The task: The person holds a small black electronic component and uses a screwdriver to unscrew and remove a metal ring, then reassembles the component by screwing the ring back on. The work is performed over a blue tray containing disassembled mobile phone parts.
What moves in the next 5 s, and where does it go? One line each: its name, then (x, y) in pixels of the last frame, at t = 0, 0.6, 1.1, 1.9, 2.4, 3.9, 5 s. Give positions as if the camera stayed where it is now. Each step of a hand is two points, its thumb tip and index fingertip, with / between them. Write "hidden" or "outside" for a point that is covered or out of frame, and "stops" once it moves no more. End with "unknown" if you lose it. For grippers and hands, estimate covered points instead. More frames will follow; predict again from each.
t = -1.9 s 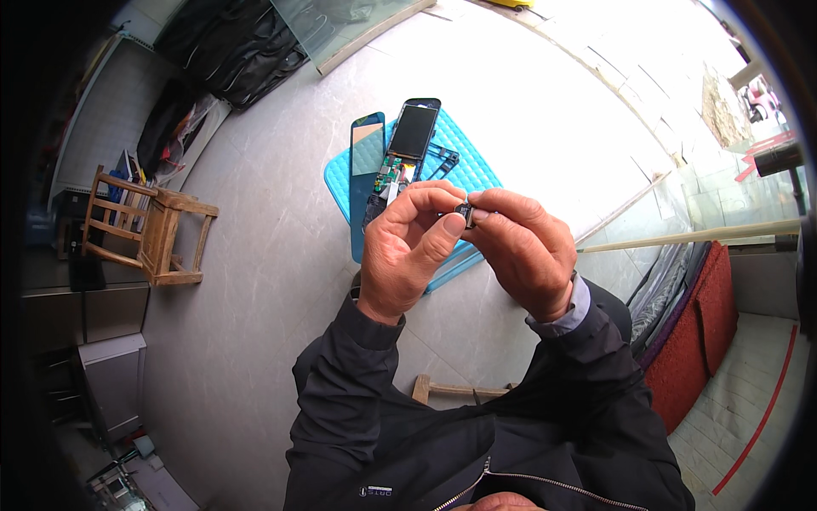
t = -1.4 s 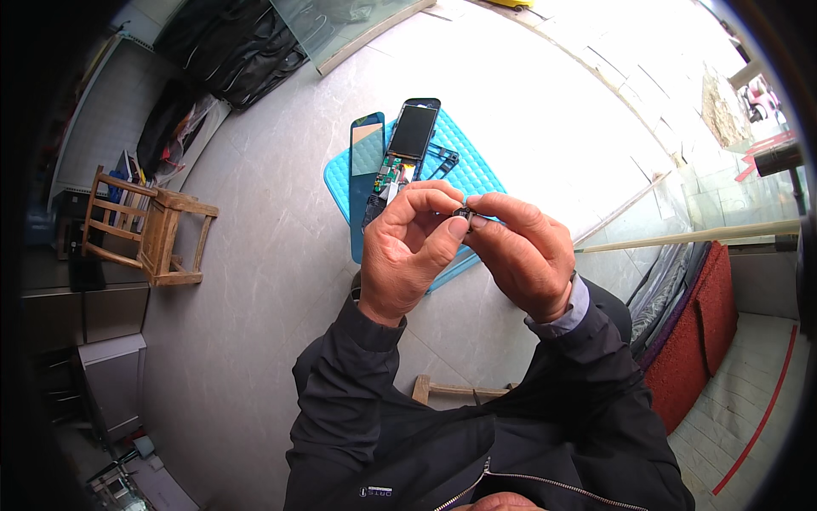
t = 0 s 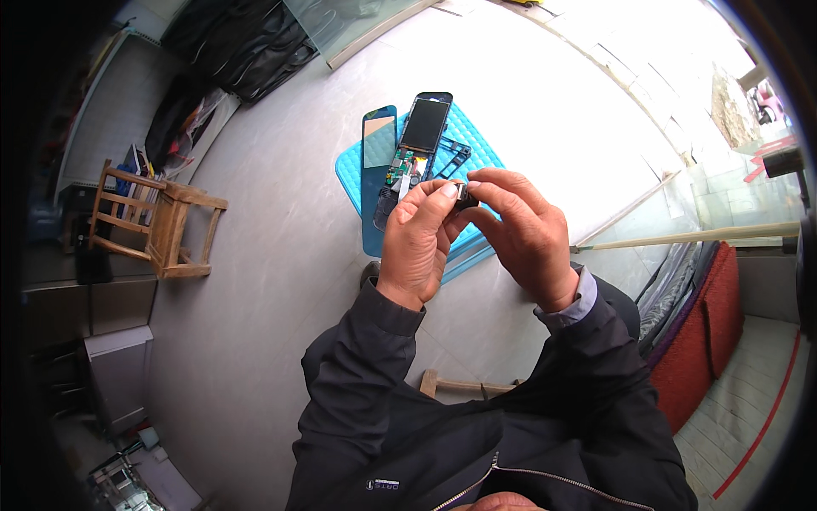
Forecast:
small black electronic component: (465, 197) (442, 183) (448, 179) (453, 178) (426, 163) (457, 189) (465, 190)
clear-handled screwdriver: hidden hidden hidden (484, 210) hidden (510, 258) (508, 266)
left hand: (444, 185)/(448, 182) (420, 177)/(428, 175) (433, 171)/(435, 169) (441, 168)/(440, 169) (410, 157)/(412, 156) (459, 206)/(443, 185) (467, 212)/(454, 190)
right hand: (472, 208)/(474, 187) (464, 220)/(465, 213) (484, 194)/(487, 187) (487, 213)/(486, 209) (488, 216)/(488, 216) (487, 198)/(486, 189) (489, 197)/(482, 189)

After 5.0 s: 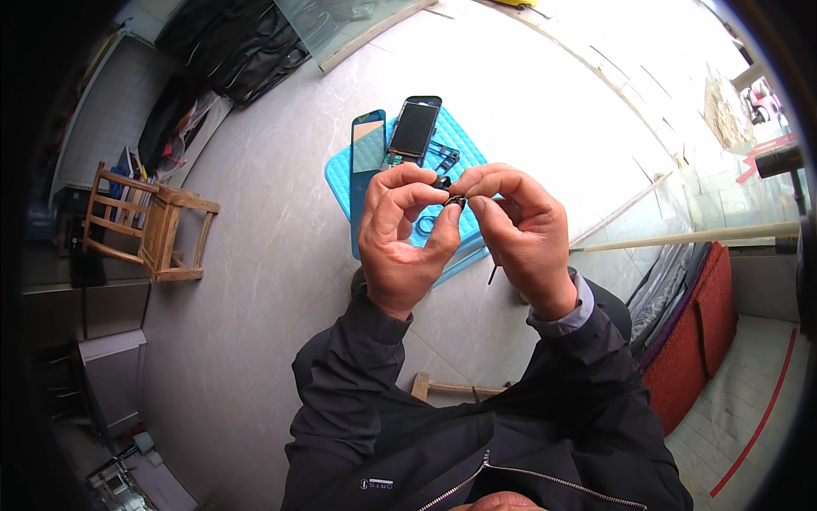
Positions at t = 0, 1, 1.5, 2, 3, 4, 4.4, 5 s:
left hand: (454, 217)/(440, 195) (459, 213)/(446, 194) (460, 212)/(447, 191) (461, 211)/(448, 191) (465, 216)/(452, 202) (468, 216)/(460, 204) (466, 216)/(461, 203) (457, 207)/(451, 191)
right hand: (475, 202)/(467, 194) (463, 209)/(472, 198) (465, 205)/(472, 196) (467, 203)/(471, 195) (477, 206)/(473, 200) (478, 199)/(476, 196) (478, 199)/(477, 198) (486, 187)/(474, 185)

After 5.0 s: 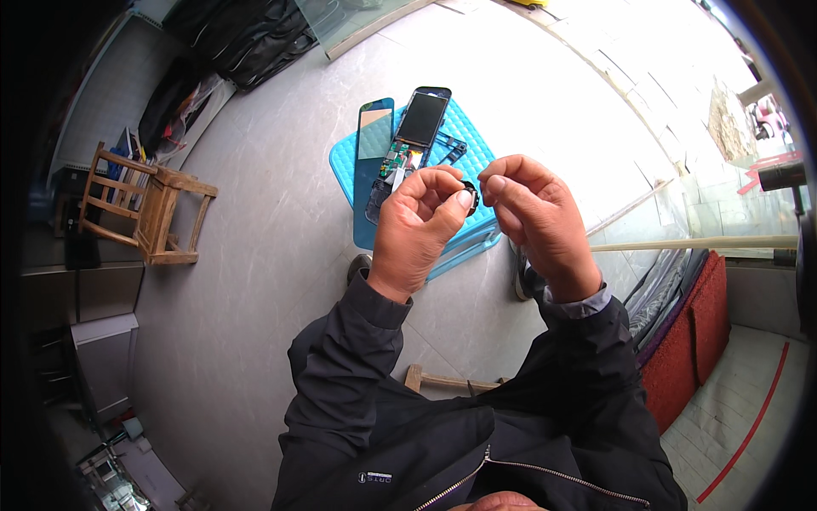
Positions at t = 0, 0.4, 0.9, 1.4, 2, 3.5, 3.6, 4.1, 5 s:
small black electronic component: (470, 197) (468, 192) (472, 195) (474, 196) (452, 180) (439, 171) stops
clear-handled screwdriver: hidden (552, 184) (512, 192) (510, 190) (511, 186) (517, 197) (513, 197) stops
left hand: (466, 197)/(460, 181) (461, 192)/(455, 180) (469, 198)/(462, 185) (471, 197)/(464, 184) (459, 192)/(446, 182) (448, 190)/(430, 174) stops
right hand: (496, 179)/(484, 176) (600, 171)/(604, 125) (548, 184)/(545, 153) (546, 181)/(541, 153) (525, 193)/(522, 166) (510, 204)/(524, 190) (508, 204)/(523, 194) (504, 208)/(530, 196) (498, 207)/(526, 204)

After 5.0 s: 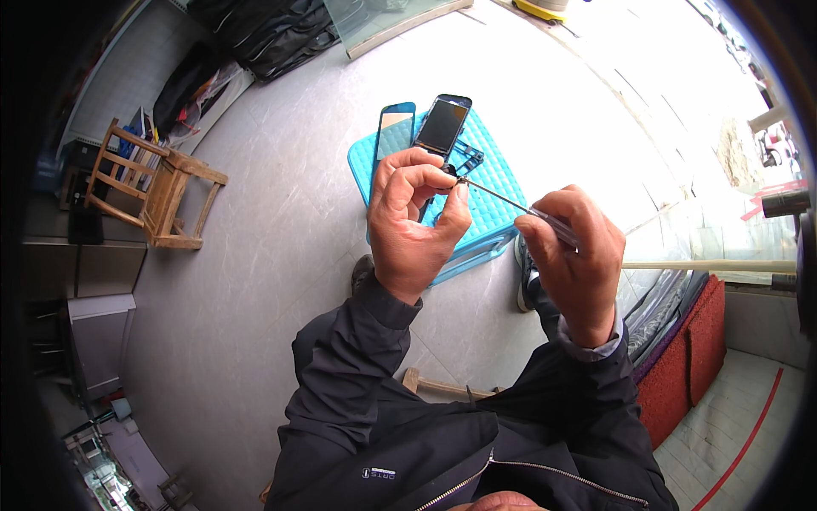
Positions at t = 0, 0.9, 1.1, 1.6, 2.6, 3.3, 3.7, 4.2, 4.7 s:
small black electronic component: (456, 176) (471, 182) (476, 183) (476, 185) (477, 186) (490, 202) (487, 204) (484, 200) (441, 162)
clear-handled screwdriver: (529, 211) (544, 209) (552, 207) (554, 205) hidden hidden hidden hidden hidden
left hand: (464, 195)/(448, 179) (479, 203)/(461, 177) (484, 208)/(470, 173) (482, 203)/(476, 171) (478, 200)/(476, 178) (484, 215)/(491, 188) (483, 214)/(487, 190) (481, 207)/(484, 186) (445, 173)/(443, 150)
right hand: (516, 217)/(542, 216) (523, 210)/(552, 215) (534, 205)/(560, 211) (538, 202)/(563, 210) (537, 188)/(541, 185) (494, 222)/(504, 192) (493, 224)/(502, 196) (488, 220)/(498, 192) (524, 187)/(518, 183)

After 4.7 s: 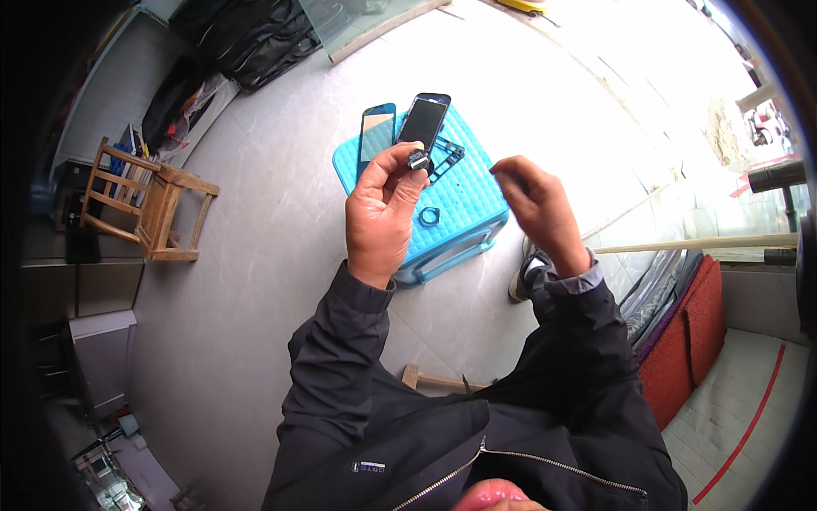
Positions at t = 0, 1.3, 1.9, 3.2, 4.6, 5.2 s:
small black electronic component: (419, 160) (403, 156) (411, 153) (422, 169) (424, 171) (439, 180)
clear-handled screwdriver: hidden (498, 194) (463, 215) hidden hidden (501, 185)
left hand: (423, 170)/(420, 148) (408, 168)/(404, 145) (413, 161)/(411, 143) (421, 179)/(416, 158) (420, 181)/(417, 161) (433, 188)/(433, 169)
right hand: (503, 178)/(497, 174) (485, 190)/(485, 189) (460, 213)/(458, 212) (451, 214)/(455, 212) (465, 216)/(466, 213) (465, 179)/(468, 178)

